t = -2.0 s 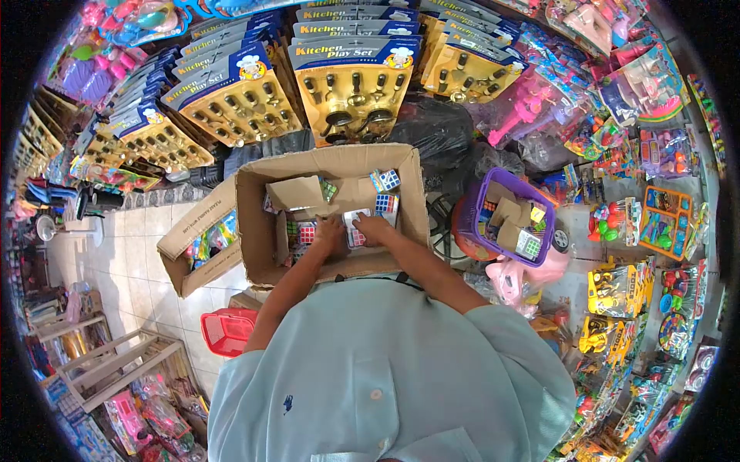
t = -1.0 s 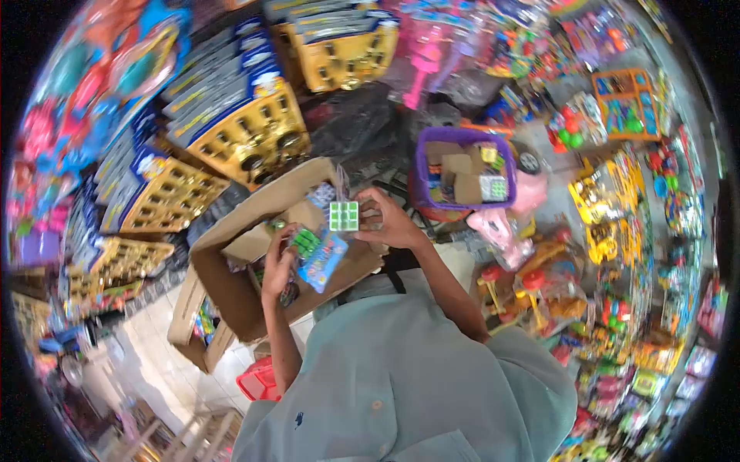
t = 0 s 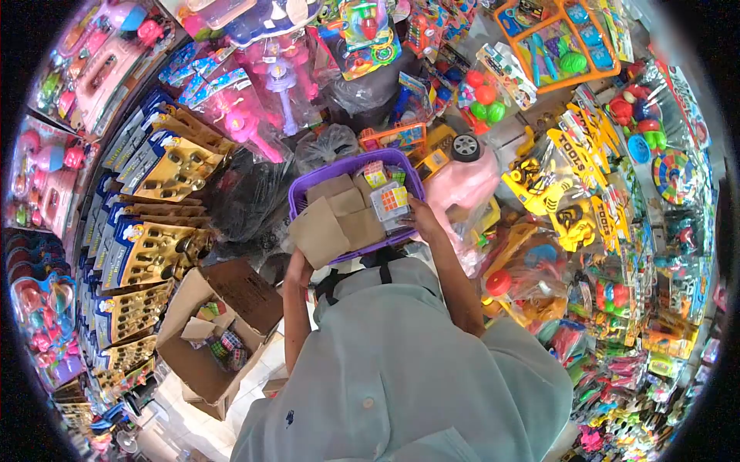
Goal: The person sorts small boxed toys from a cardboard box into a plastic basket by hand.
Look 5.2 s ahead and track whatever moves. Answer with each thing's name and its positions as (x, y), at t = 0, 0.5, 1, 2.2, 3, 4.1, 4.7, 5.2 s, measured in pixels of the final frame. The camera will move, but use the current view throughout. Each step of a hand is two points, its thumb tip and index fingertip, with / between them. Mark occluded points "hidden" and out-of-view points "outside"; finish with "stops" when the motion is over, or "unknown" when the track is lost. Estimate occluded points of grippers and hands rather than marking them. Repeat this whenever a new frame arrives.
puzzle cube in clear packet with white label: (391, 202) (384, 195) (377, 189) hidden (376, 192) stops
left hand: (303, 236)/(314, 231) (308, 229)/(319, 227) (292, 221)/(307, 227) (317, 237)/(298, 222) (347, 242)/(327, 215) (318, 292)/(313, 275) (254, 381)/(252, 368) (235, 399)/(236, 388)
right hand: (409, 196)/(398, 198) (401, 182)/(410, 170) (382, 193)/(391, 172) unknown

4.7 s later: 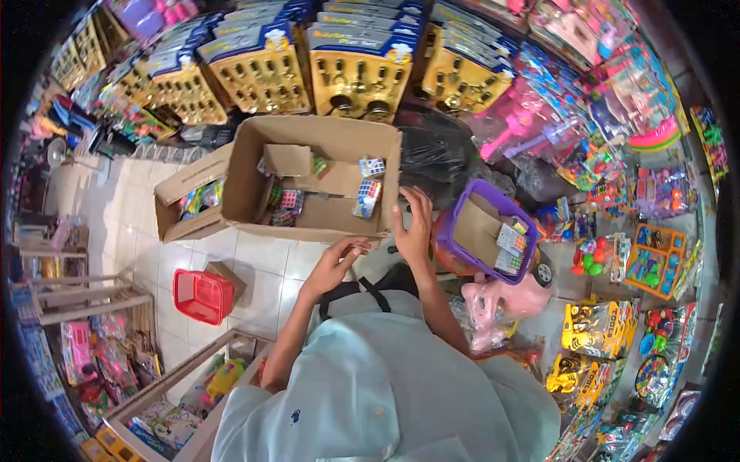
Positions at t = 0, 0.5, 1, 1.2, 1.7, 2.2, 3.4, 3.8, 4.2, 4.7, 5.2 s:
small wrapped puzzle cube with red face: (283, 218) (283, 218) hidden hidden hidden (296, 210) (410, 237) (459, 284) (478, 272) (492, 194) (484, 195)
wrapped puzzle cube with yellow, blue and red faces: (291, 200) (291, 200) (291, 200) (291, 200) (289, 196) (311, 193) (433, 267) (476, 311) (485, 297) (529, 235) (507, 211)
left hand: (358, 251)/(364, 241) (297, 244)/(305, 237) (286, 194)/(291, 193) (295, 212)/(293, 207) (291, 228)/(287, 218) (293, 216)/(295, 209) (403, 244)/(410, 230) (459, 288)/(457, 279) (481, 272)/(478, 264) (489, 199)/(498, 187) (486, 200)/(491, 192)
right hand: (397, 207)/(404, 190) (347, 208)/(349, 195) (327, 193)/(330, 184) (304, 194)/(305, 187) (298, 209)/(289, 198) (314, 209)/(321, 194) (437, 283)/(442, 266) (471, 325)/(480, 307) (483, 306)/(485, 297) (532, 242)/(529, 239) (512, 211)/(506, 217)

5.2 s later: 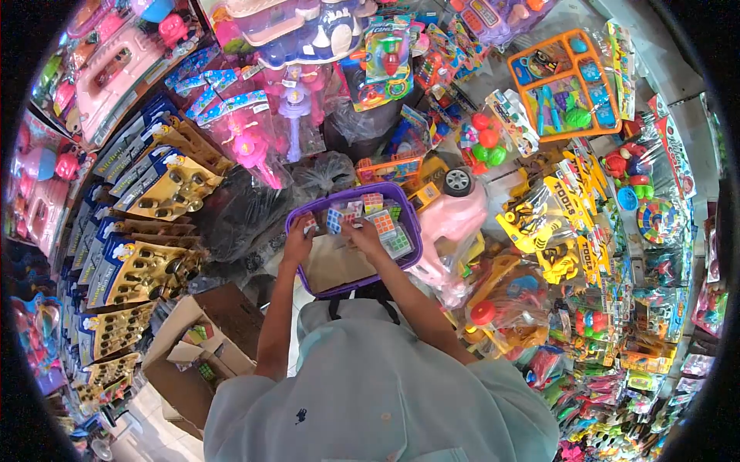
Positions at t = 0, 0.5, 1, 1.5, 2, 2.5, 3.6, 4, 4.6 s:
left hand: (313, 230)/(311, 217) (325, 227)/(322, 211) (328, 235)/(318, 214) (328, 256)/(317, 230) (346, 305)/(342, 289) (332, 352)/(332, 349) (294, 404)/(295, 403) (280, 417)/(282, 416) (224, 437)/(231, 429)
right hand: (340, 222)/(347, 222) (333, 235)/(344, 216) (336, 230)/(342, 211) (348, 249)/(354, 223) (387, 287)/(394, 266) (376, 345)/(377, 336) (341, 365)/(342, 357) (308, 365)/(312, 360) (221, 434)/(220, 428)

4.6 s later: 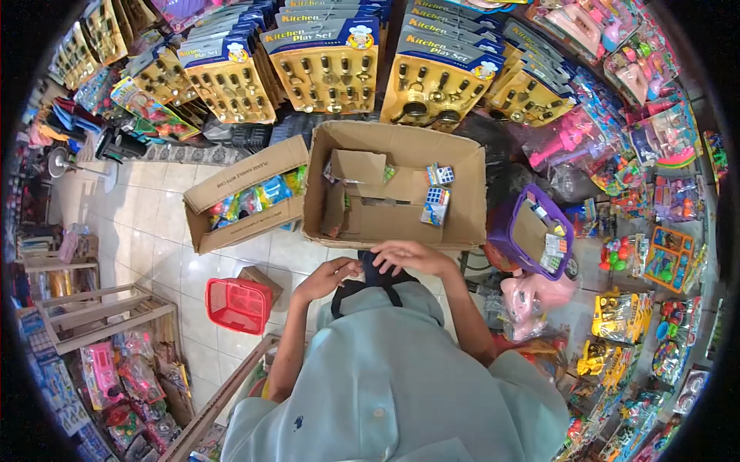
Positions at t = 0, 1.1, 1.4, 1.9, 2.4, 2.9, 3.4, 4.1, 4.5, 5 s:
red puzzle cube pack with brown cardboard backing: (358, 166) (357, 171) (383, 182) (408, 204) (464, 262) (504, 307) (542, 324) (546, 302) (572, 269) (562, 260)
puzzle cube pack with brown cardboard backing: (333, 210) (337, 210) (341, 210) (364, 212) (411, 240) (485, 290) (539, 298) (548, 274) (549, 238) (527, 242)
left hand: (352, 265)/(358, 266) (338, 212)/(338, 208) (335, 206)/(342, 201) (349, 202)/(347, 196) (388, 231)/(386, 222) (476, 277)/(475, 271) (537, 283)/(535, 281) (551, 256)/(546, 256) (557, 224)/(551, 222) (535, 246)/(540, 241)
right hand: (389, 257)/(375, 251) (351, 168)/(351, 157) (387, 174)/(391, 168) (430, 205)/(432, 198) (491, 280)/(495, 277) (527, 317)/(531, 315) (560, 332)/(561, 331) (570, 313)/(567, 310) (592, 287)/(588, 282) (581, 277)/(578, 274)

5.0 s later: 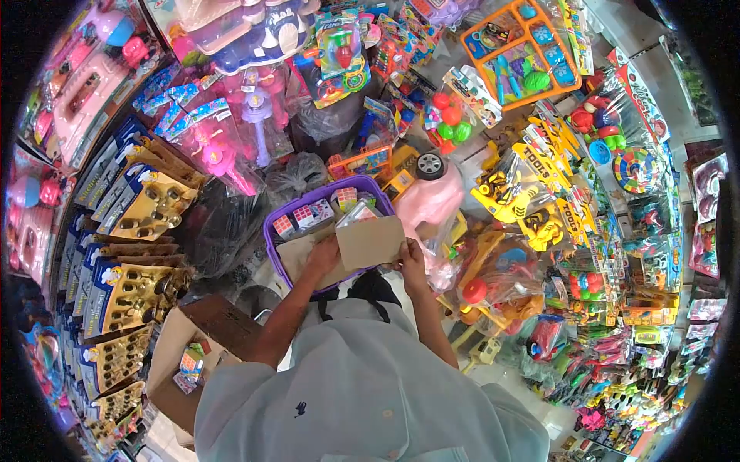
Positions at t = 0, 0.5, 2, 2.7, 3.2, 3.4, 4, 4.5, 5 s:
red puzzle cube pack with brown cardboard backing: (370, 243) (341, 229) (361, 203) (343, 222) (321, 215) (318, 206) (309, 202) (312, 207) (312, 207)
puzzle cube pack with brown cardboard backing: (325, 264) (332, 268) (334, 263) (347, 256) stops
left hand: (339, 250)/(340, 237) (318, 264)/(316, 246) (312, 262)/(314, 254) (318, 238)/(318, 232) (304, 228)/(304, 222) (302, 219)/(300, 215) (305, 225)/(295, 201) (312, 234)/(308, 211) (311, 234)/(307, 211)
right hand: (406, 241)/(400, 240) (371, 229)/(366, 231) (385, 216)/(385, 218) (372, 221)/(370, 222) (348, 216)/(351, 211) (347, 209)/(348, 198) (326, 229)/(320, 210) (328, 236)/(324, 216) (322, 235)/(321, 216)

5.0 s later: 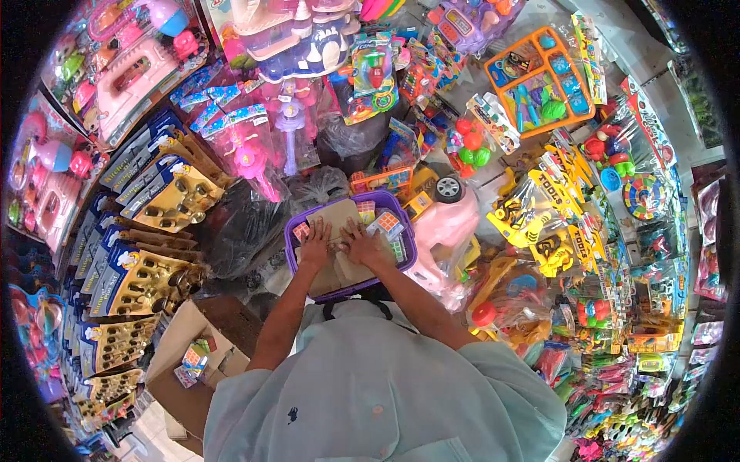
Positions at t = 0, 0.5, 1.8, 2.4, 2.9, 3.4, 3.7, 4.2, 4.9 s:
left hand: (331, 245)/(329, 223) (321, 272)/(324, 265) (312, 416)/(312, 413) (312, 440)/(313, 437) (291, 439)/(290, 435) (219, 438)/(225, 434) (173, 447)/(178, 444) (213, 385)/(215, 382) (236, 399)/(232, 384)
right hand: (341, 246)/(342, 228) (368, 266)/(367, 250) (381, 364)/(379, 362) (345, 366)/(349, 362) (302, 419)/(306, 410) (241, 436)/(240, 424) (194, 438)/(199, 432) (230, 344)/(230, 332) (238, 335)/(236, 329)

